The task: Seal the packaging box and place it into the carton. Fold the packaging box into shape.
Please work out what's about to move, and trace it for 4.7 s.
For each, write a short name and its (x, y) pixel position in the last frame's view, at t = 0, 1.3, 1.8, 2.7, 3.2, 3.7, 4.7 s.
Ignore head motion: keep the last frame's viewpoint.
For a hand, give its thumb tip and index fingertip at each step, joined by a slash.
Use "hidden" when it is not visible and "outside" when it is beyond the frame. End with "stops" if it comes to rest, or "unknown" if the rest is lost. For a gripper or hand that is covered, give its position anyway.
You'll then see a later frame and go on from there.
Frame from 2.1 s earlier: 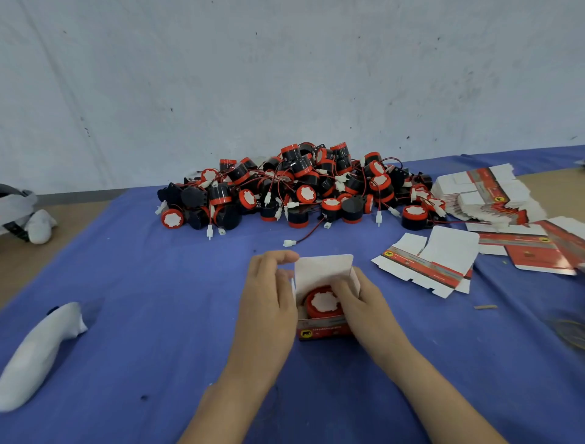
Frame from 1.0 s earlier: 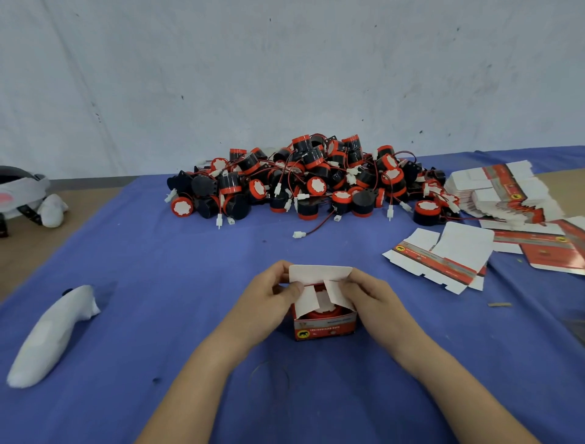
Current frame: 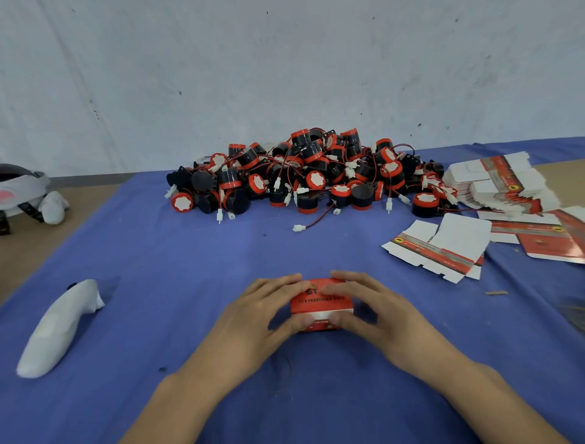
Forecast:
red and white packaging box: (322, 305) (321, 305) (320, 306) (331, 281) (439, 291) hidden hidden
left hand: (312, 318)/(317, 283) (306, 318)/(312, 290) (309, 317)/(320, 298) (312, 258)/(328, 266) (397, 266)/(423, 275) unknown
right hand: (334, 318)/(320, 288) (340, 322)/(317, 292) (340, 313)/(318, 297) (341, 251)/(339, 272) (499, 311)/(475, 294) (551, 320)/(539, 311) (414, 262)/(412, 256)

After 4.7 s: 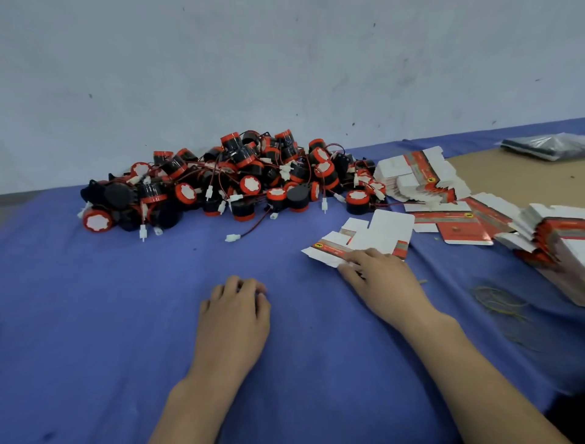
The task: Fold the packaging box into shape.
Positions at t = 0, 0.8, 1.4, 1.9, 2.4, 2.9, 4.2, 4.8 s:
red and white packaging box: (358, 248) (260, 268) (233, 299) (225, 302) (222, 301) (232, 293) (212, 277) (288, 287)
left hand: (257, 290)/(263, 287) (269, 279)/(280, 251) (243, 267)/(225, 252) (177, 255)/(228, 228) (204, 259)/(218, 228) (167, 250)/(228, 232) (249, 308)/(254, 265) (227, 282)/(242, 263)
right hand: (344, 262)/(344, 255) (272, 255)/(262, 242) (247, 267)/(234, 240) (221, 292)/(224, 248) (222, 284)/(225, 248) (245, 286)/(233, 258) (250, 289)/(264, 228) (306, 258)/(300, 238)

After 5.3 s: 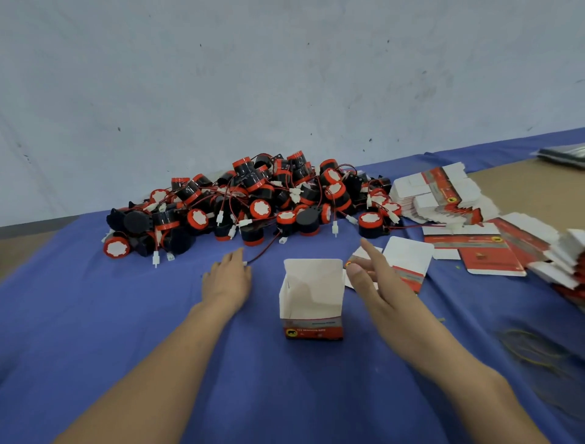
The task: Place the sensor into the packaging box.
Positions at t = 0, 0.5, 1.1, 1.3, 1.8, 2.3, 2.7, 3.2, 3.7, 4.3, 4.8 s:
red and white packaging box: (314, 309) (314, 309) (314, 309) (314, 309) (314, 309) (314, 309) (314, 309) (314, 309) (260, 358) (258, 350) (251, 352)
red and black round sensor: (286, 222) (239, 274) (205, 382) (254, 319) (304, 286) (269, 303) (294, 286) (260, 282) (274, 308) (273, 326) (268, 329)
left hand: (244, 264)/(238, 250) (196, 169)/(203, 189) (140, 208)/(157, 198) (124, 228)/(130, 221) (274, 361)/(273, 351) (214, 306)/(219, 299) (271, 322)/(250, 270) (224, 282)/(224, 263) (238, 299)/(255, 283) (243, 347)/(242, 318) (224, 319)/(227, 302)
right hand: (357, 268)/(358, 233) (354, 242)/(352, 208) (174, 381)/(172, 351) (215, 315)/(207, 302) (282, 267)/(280, 249) (226, 292)/(235, 278) (276, 278)/(260, 283) (346, 260)/(363, 227) (271, 337)/(263, 314) (268, 334)/(257, 316) (266, 325)/(266, 308)

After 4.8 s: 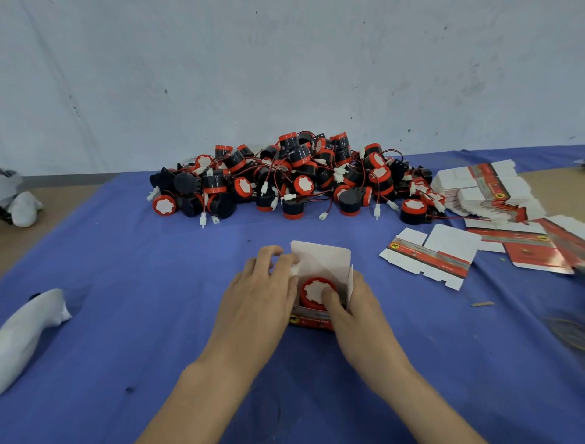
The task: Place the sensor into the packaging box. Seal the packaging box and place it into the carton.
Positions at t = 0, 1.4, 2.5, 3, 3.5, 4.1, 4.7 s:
red and white packaging box: (319, 307) (312, 321) (309, 330) (296, 339) (297, 337) (301, 335) (449, 333)
red and black round sensor: (317, 294) (312, 307) (312, 326) hidden hidden hidden hidden
left hand: (292, 276)/(292, 262) (297, 264)/(300, 276) (263, 303)/(306, 300) (298, 344)/(304, 294) (293, 330)/(303, 316) (289, 342)/(302, 323) (348, 279)/(370, 282)
right hand: (327, 287)/(325, 273) (334, 276)/(319, 264) (335, 296)/(305, 296) (319, 335)/(304, 300) (327, 326)/(301, 303) (326, 347)/(300, 317) (401, 285)/(387, 299)

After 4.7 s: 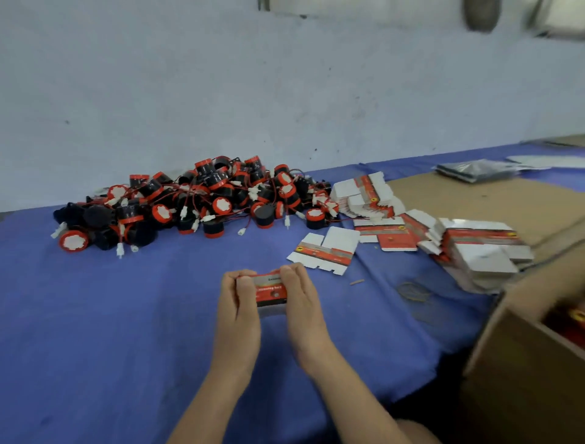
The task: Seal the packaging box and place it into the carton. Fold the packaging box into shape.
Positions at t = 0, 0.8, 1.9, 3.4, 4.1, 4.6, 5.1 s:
red and white packaging box: (325, 252) hidden (268, 270) (218, 302) (215, 300) (229, 287) (227, 293)
left hand: (243, 278)/(258, 277) (428, 194)/(444, 187) (257, 282)/(263, 263) (203, 269)/(207, 240) (212, 272)/(210, 256) (193, 258)/(216, 245) (222, 281)/(225, 264)
right hand: (279, 275)/(270, 287) (373, 282)/(365, 267) (299, 254)/(287, 258) (225, 259)/(205, 262) (220, 267)/(214, 250) (226, 282)/(217, 269) (207, 295)/(224, 245)

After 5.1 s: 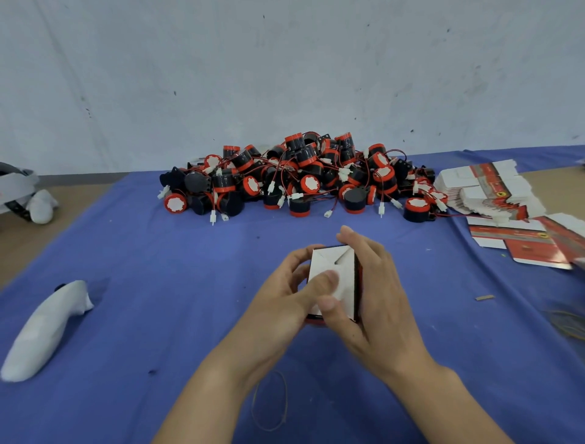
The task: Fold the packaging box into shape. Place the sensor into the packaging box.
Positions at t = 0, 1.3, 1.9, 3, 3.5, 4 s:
red and black round sensor: (223, 183) (223, 183) (229, 178) (281, 179) (382, 239) (396, 258)
left hand: (334, 270)/(335, 249) (264, 212)/(255, 194) (254, 178)/(227, 171) (303, 188)/(271, 149) (395, 255)/(366, 188) (371, 233)/(376, 218)
right hand: (327, 286)/(344, 228) (395, 240)/(393, 232) (408, 244)/(399, 239) (397, 195)/(388, 181) unknown

